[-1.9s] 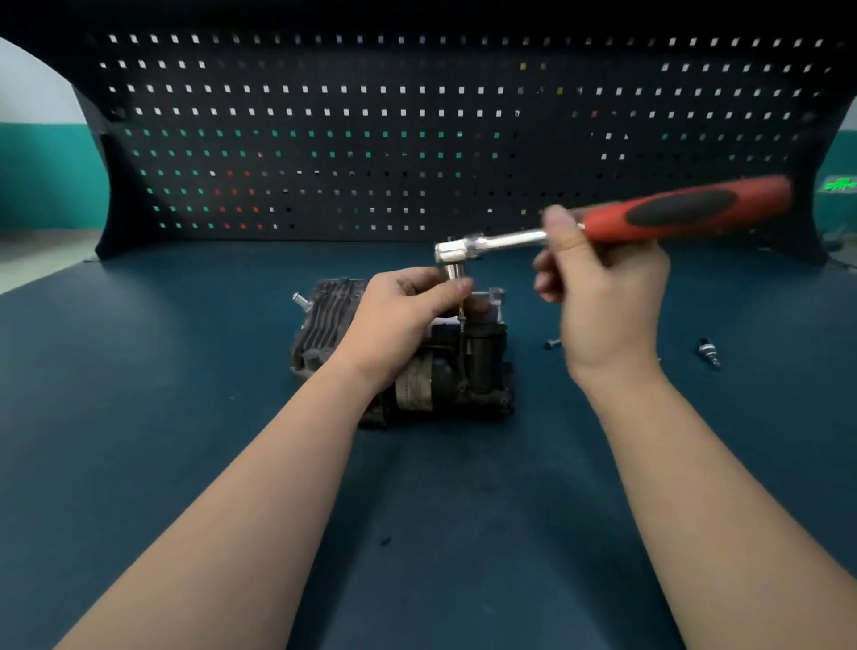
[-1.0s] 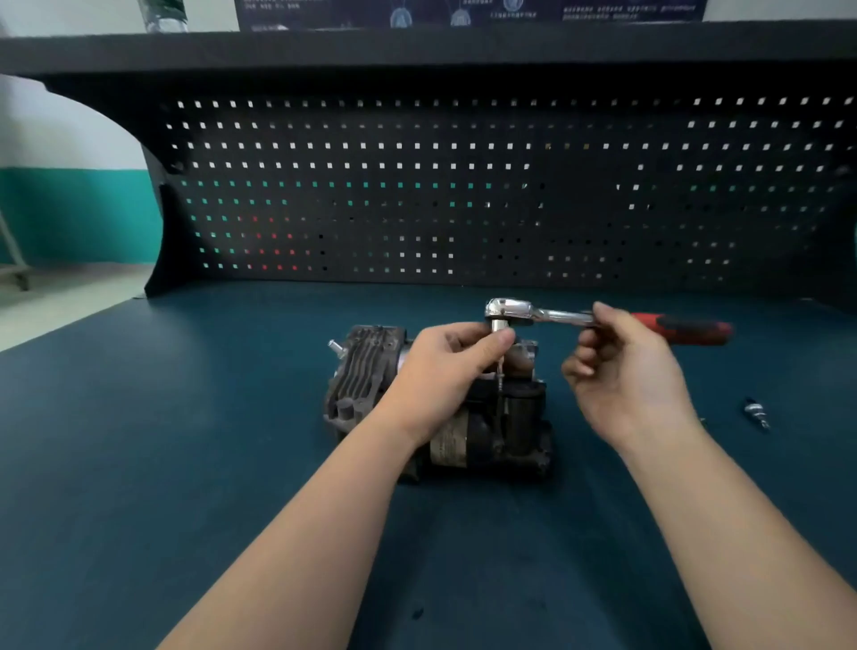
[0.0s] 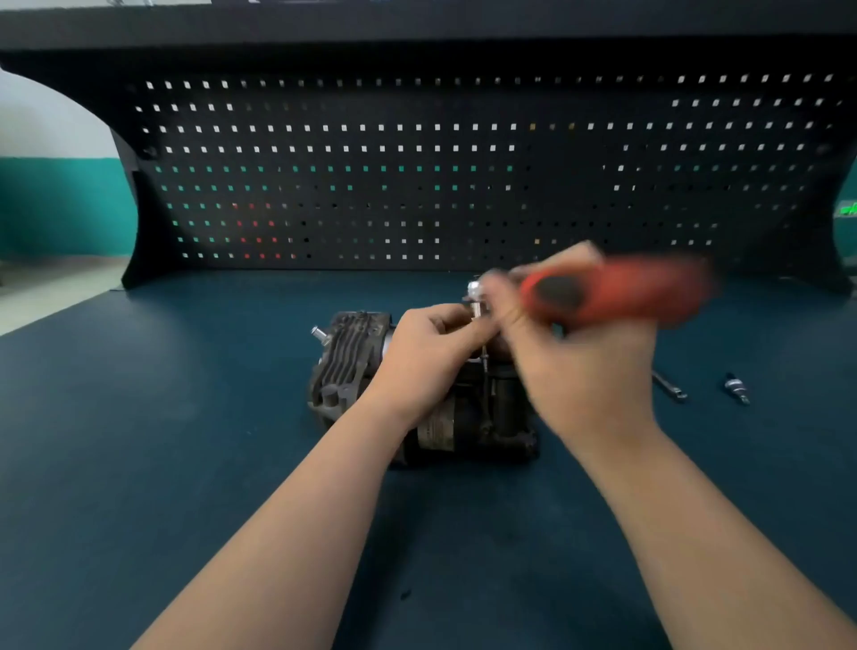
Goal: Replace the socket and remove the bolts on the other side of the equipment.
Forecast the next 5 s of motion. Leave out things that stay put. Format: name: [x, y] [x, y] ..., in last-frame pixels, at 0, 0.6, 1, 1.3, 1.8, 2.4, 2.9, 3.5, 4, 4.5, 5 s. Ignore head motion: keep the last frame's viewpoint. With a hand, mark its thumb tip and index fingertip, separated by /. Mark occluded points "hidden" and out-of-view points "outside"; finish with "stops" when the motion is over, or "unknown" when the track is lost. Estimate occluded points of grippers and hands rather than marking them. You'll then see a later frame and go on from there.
red-handled ratchet wrench with bit socket: [549, 291] [625, 278] [614, 274] [613, 268] [636, 273] [711, 296] [816, 363] [764, 312] [654, 315] [650, 315] [648, 309]
small silver screw: [485, 362] [485, 364] [486, 364] [488, 365] [490, 358] hidden hidden [647, 356] hidden hidden hidden
left hand: [493, 322]/[501, 339] [498, 324]/[505, 335] [500, 327]/[498, 322] [496, 325]/[497, 324] [500, 354]/[503, 339] [472, 297]/[478, 311] [606, 335]/[615, 340] [563, 283]/[564, 293] [484, 319]/[493, 330] [498, 320]/[489, 354] [474, 287]/[503, 288]
right hand: [493, 278]/[515, 299] [586, 257]/[583, 280] [581, 255]/[577, 273] [563, 243]/[566, 273] [593, 253]/[591, 286] [683, 266]/[677, 282] [804, 340]/[816, 349] [737, 283]/[740, 289] [629, 296]/[628, 301] [627, 295]/[623, 299] [622, 289]/[612, 296]

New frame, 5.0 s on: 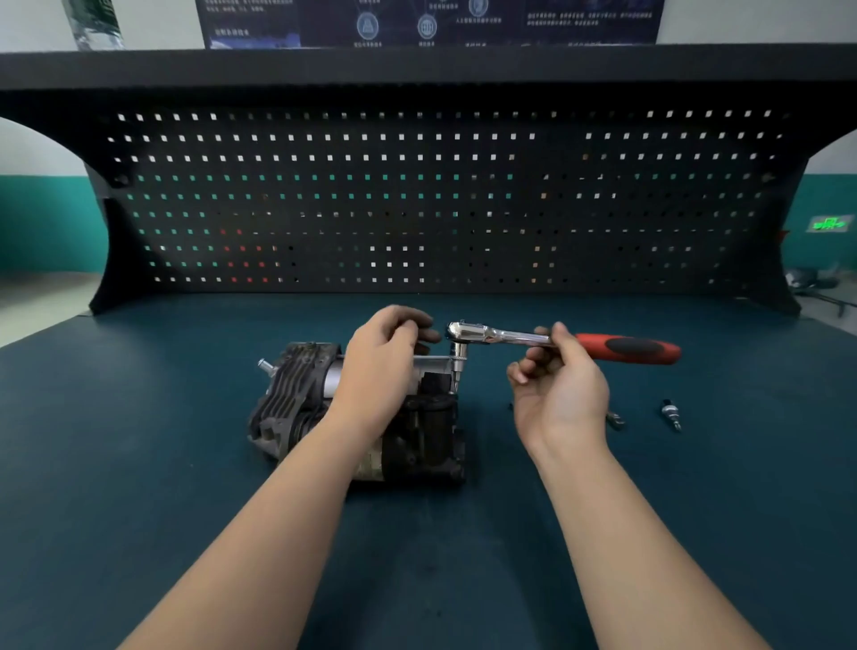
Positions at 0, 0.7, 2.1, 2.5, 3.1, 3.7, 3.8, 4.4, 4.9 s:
red-handled ratchet wrench with bit socket: [569, 344] [569, 343] [562, 326] [556, 325] [535, 353] [506, 324] [476, 358] [552, 330] [554, 334]
left hand: [407, 324]/[434, 325] [438, 350]/[465, 351] [467, 356]/[472, 369] [462, 358]/[470, 359] [461, 338]/[467, 365] [463, 349]/[464, 375] [457, 347]/[458, 384] [467, 350]/[471, 356] [468, 354]/[472, 371]
right hand: [548, 324]/[536, 332] [546, 322]/[533, 331] [521, 311]/[515, 327] [532, 312]/[517, 324] [512, 334]/[516, 347] [466, 297]/[483, 330] [438, 320]/[464, 349] [533, 309]/[527, 326] [532, 284]/[527, 338]

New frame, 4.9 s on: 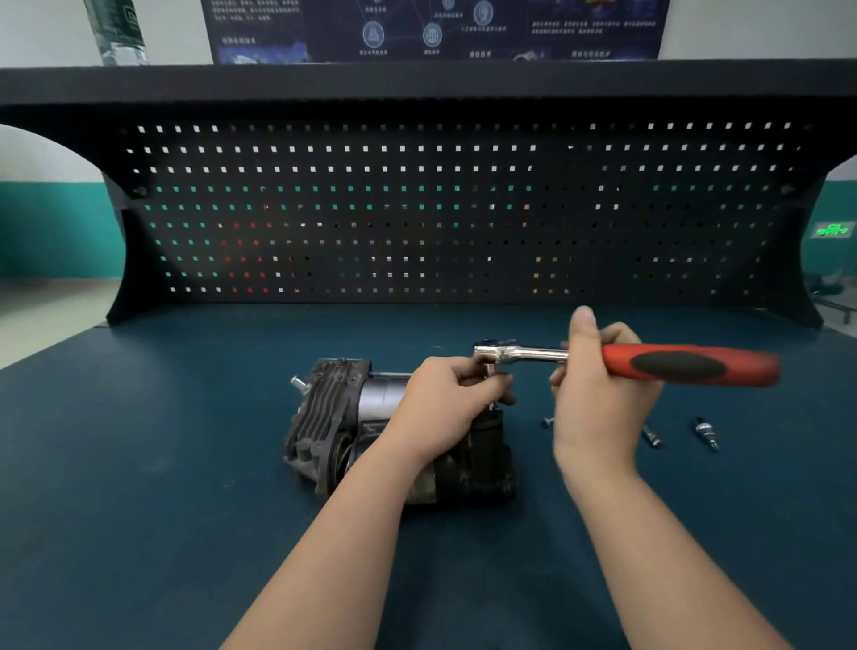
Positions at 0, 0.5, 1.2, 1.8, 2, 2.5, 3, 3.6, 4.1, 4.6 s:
red-handled ratchet wrench with bit socket: [609, 359] [616, 350] [616, 361] [546, 394] [624, 355] [473, 428] [613, 368] [615, 352] [488, 418] [604, 349]
left hand: [510, 374]/[514, 392] [505, 365]/[515, 386] [511, 376]/[514, 385] [507, 370]/[517, 396] [506, 375]/[513, 382] [489, 401]/[477, 418] [506, 369]/[511, 380] [507, 375]/[511, 387] [492, 369]/[491, 405] [500, 371]/[512, 375]
right hand: [586, 307]/[579, 362] [574, 315]/[598, 348] [575, 313]/[586, 366] [501, 350]/[539, 394] [577, 316]/[598, 347] [474, 378]/[497, 398] [581, 336]/[582, 352] [576, 309]/[579, 349] [475, 363]/[504, 388] [561, 310]/[568, 348]

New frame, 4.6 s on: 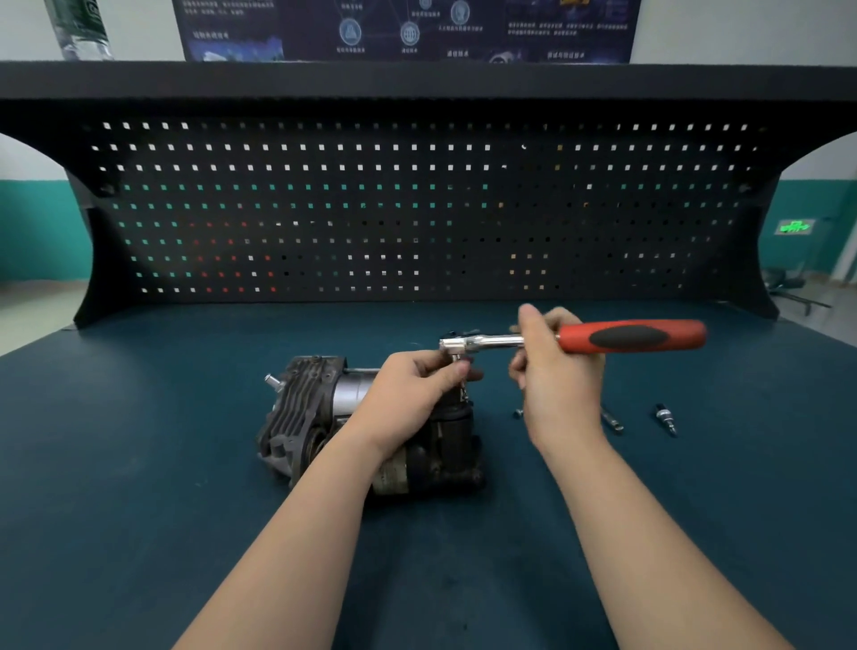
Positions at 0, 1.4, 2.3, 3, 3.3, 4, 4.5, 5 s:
red-handled ratchet wrench with bit socket: [565, 339] [568, 339] [479, 400] [508, 382] [580, 350] [582, 354] [581, 361] [539, 368]
left hand: [470, 363]/[481, 367] [469, 362]/[482, 365] [459, 367]/[472, 389] [471, 370]/[476, 380] [472, 360]/[482, 364] [473, 361]/[485, 363] [476, 366]/[481, 367] [471, 363]/[481, 379]
right hand: [525, 303]/[531, 340] [529, 303]/[519, 335] [446, 355]/[457, 385] [461, 344]/[467, 374] [542, 321]/[535, 334] [544, 327]/[544, 339] [546, 332]/[544, 346] [481, 326]/[491, 365]

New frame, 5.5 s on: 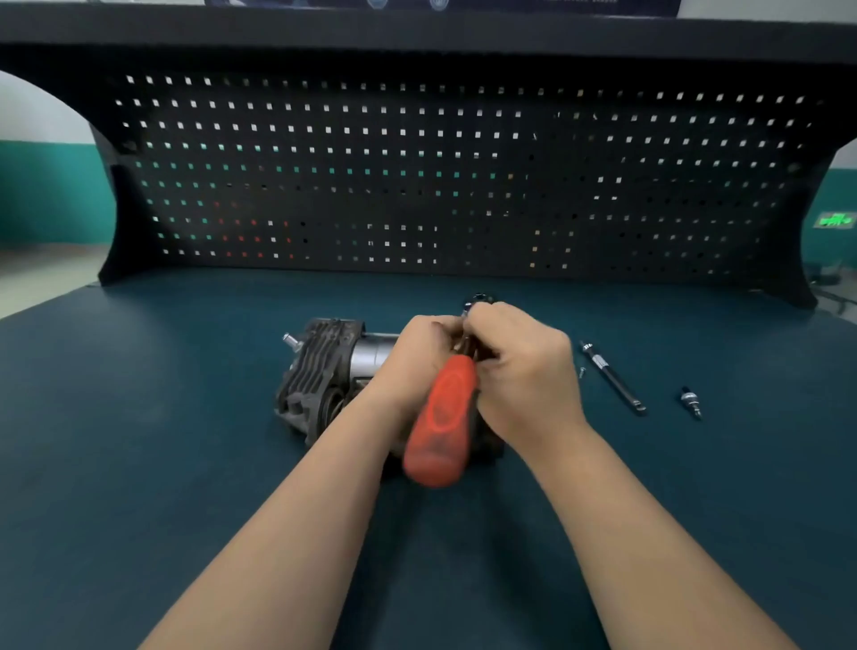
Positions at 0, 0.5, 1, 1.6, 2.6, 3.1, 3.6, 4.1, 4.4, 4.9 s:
red-handled ratchet wrench with bit socket: [458, 375] [608, 306] [621, 325] [622, 327] [534, 337] [619, 309] [578, 321] [605, 311] [559, 334] [616, 305]
left hand: [479, 351]/[493, 373] [502, 339]/[510, 346] [507, 338]/[515, 337] [503, 333]/[515, 333] [495, 323]/[505, 352] [497, 334]/[499, 340] [491, 332]/[498, 340] [495, 339]/[503, 344] [499, 344]/[510, 340] [493, 350]/[498, 348]
right hand: [474, 334]/[487, 357] [560, 267]/[545, 301] [572, 294]/[576, 307] [573, 293]/[577, 309] [487, 285]/[514, 330] [562, 266]/[581, 300] [521, 265]/[547, 325] [556, 264]/[569, 316] [501, 283]/[523, 337] [557, 262]/[568, 307]

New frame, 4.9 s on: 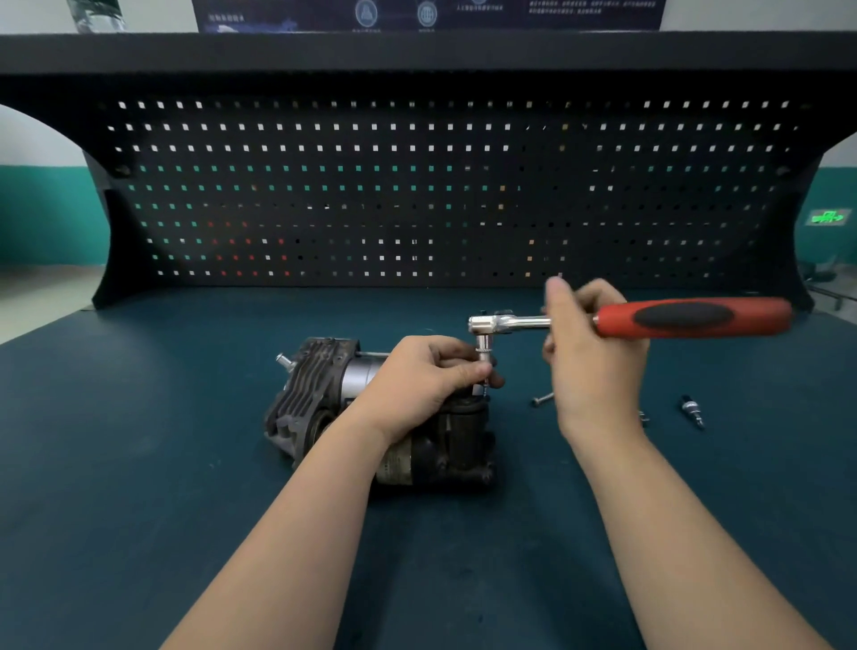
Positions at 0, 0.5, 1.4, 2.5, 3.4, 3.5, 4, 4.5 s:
red-handled ratchet wrench with bit socket: [611, 320] [586, 336] [604, 326] [610, 322] [572, 337] [503, 373] [598, 325] [649, 329]
left hand: [489, 367]/[494, 365] [494, 383]/[488, 387] [480, 342]/[501, 338] [487, 356]/[498, 365] [501, 368]/[498, 375] [493, 348]/[496, 378] [493, 379]/[487, 381] [477, 339]/[483, 346]
right hand: [550, 278]/[563, 324] [533, 287]/[556, 344] [548, 295]/[550, 315] [556, 289]/[558, 315] [517, 284]/[513, 335] [458, 316]/[490, 357] [552, 277]/[543, 329] [609, 274]/[591, 299]

